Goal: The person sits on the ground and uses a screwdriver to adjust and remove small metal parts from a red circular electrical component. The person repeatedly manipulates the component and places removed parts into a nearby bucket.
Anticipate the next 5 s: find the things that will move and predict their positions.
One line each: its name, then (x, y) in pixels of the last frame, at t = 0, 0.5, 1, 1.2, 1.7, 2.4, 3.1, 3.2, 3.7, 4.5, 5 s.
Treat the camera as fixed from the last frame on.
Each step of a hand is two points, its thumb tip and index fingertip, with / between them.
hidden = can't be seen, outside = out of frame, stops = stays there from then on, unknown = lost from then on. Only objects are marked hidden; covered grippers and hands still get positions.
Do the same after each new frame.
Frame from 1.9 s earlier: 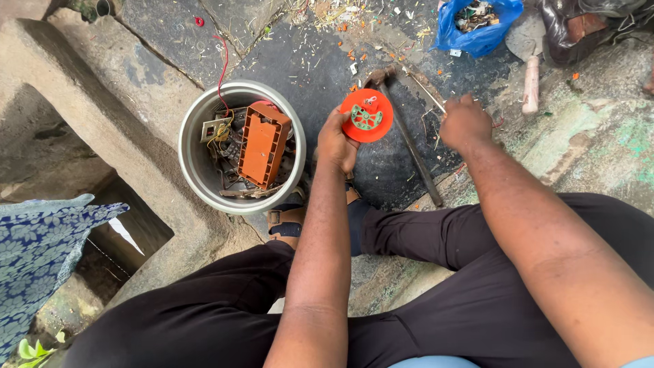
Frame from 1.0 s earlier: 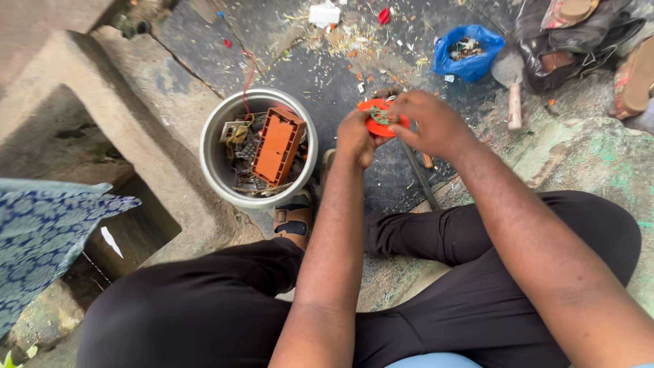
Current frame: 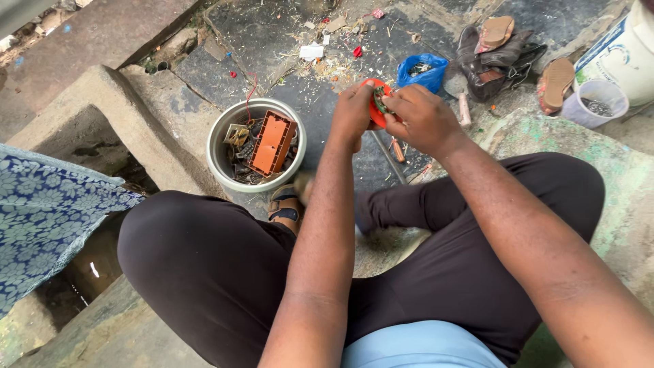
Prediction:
red circular component with green circuit board: (379, 103) (373, 77) (350, 84) (348, 84) (339, 89) (332, 92) (320, 91) (322, 91) (322, 89) (329, 90) (333, 101)
screwdriver with orange handle: (394, 142) (394, 142) (394, 142) (395, 130) (394, 129) (398, 118) (392, 89) (388, 88) (386, 91) (386, 100) (380, 102)
left hand: (369, 82)/(380, 91) (355, 64)/(378, 67) (324, 73)/(358, 63) (322, 75)/(357, 65) (312, 82)/(346, 71) (307, 83)/(337, 74) (298, 88)/(320, 74) (300, 87)/(320, 74) (302, 86)/(319, 72) (317, 84)/(326, 72) (320, 92)/(330, 82)
right hand: (390, 117)/(386, 101) (378, 94)/(379, 73) (390, 102)/(390, 105) (382, 143)/(392, 138) (385, 148)/(391, 142) (392, 122)/(402, 122) (410, 85)/(413, 82) (406, 84)/(410, 81) (402, 86)/(407, 88) (397, 99)/(398, 98) (386, 99)/(391, 93)

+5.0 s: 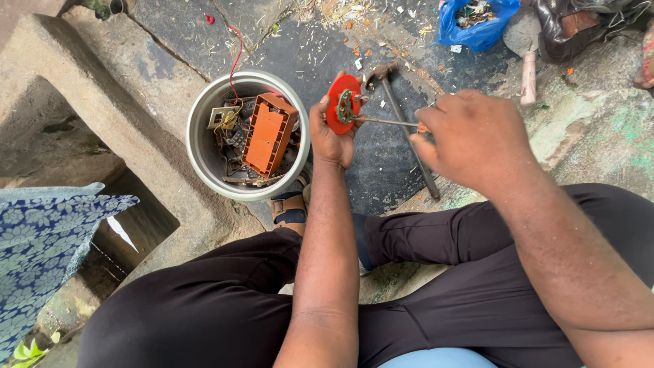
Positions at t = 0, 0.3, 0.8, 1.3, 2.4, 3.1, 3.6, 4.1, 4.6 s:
right hand: (420, 133)/(428, 121) (424, 134)/(437, 128) (428, 131)/(449, 121) (426, 136)/(442, 124) (445, 128)/(434, 116) (429, 131)/(436, 124) stops

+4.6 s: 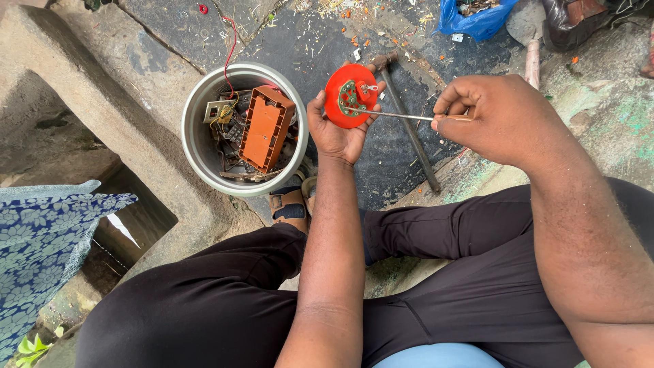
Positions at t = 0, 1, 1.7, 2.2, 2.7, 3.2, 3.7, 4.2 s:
red circular component with green circuit board: (350, 96) (358, 101) (348, 101) (357, 100) (357, 101) (360, 102) (366, 110) (369, 112)
screwdriver with orange handle: (420, 118) (426, 110) (440, 111) (421, 115) (422, 114) (423, 116) (423, 120) (419, 121)
left hand: (320, 92)/(348, 63) (328, 93)/(360, 71) (320, 92)/(354, 71) (326, 92)/(361, 71) (327, 93)/(361, 72) (331, 93)/(363, 73) (344, 97)/(368, 85) (347, 98)/(372, 91)
right hand: (436, 125)/(441, 117) (449, 116)/(450, 108) (453, 122)/(458, 105) (437, 125)/(446, 115) (440, 121)/(446, 112) (441, 123)/(447, 112) (436, 131)/(447, 123) (449, 140)/(441, 123)

